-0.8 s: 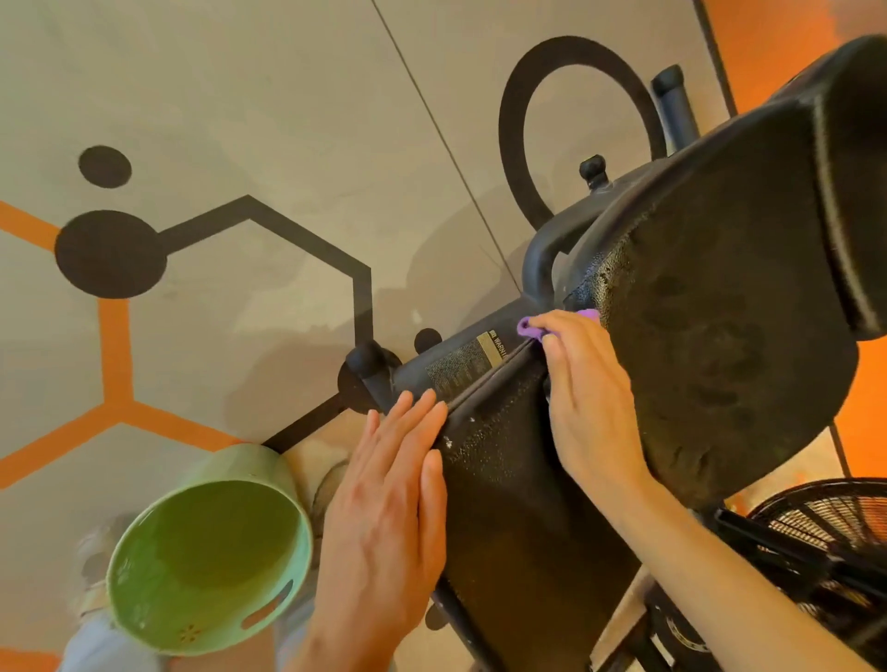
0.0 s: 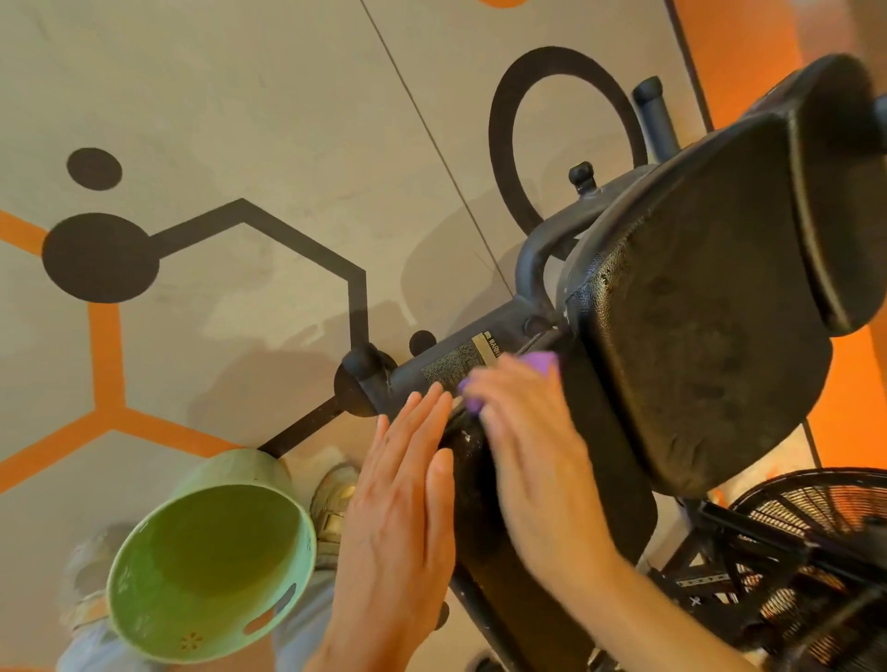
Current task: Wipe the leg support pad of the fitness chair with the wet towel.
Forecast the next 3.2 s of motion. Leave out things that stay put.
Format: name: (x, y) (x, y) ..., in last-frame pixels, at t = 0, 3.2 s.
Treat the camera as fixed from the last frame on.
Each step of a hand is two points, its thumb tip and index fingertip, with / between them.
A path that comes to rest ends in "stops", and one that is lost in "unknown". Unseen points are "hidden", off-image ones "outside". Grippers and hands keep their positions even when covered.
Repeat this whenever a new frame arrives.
purple towel: (513, 377) (457, 558)
left hand: (442, 441)/(448, 386) (372, 575)/(426, 512)
right hand: (495, 410)/(466, 387) (424, 568)/(420, 538)

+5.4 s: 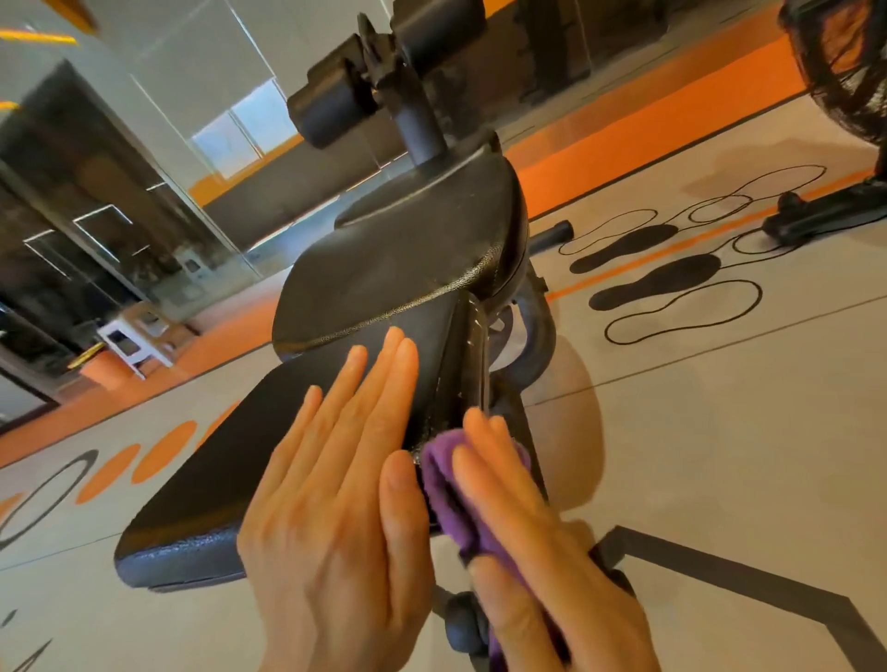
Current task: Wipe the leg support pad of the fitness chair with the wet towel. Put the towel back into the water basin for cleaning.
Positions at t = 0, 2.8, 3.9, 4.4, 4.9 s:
purple towel: (464, 492) (470, 321) outside hidden outside
left hand: (391, 434)/(409, 344) (391, 349)/(436, 328) outside/(258, 583) unknown
right hand: (408, 526)/(419, 411) (474, 322)/(446, 293) outside/(187, 612) unknown

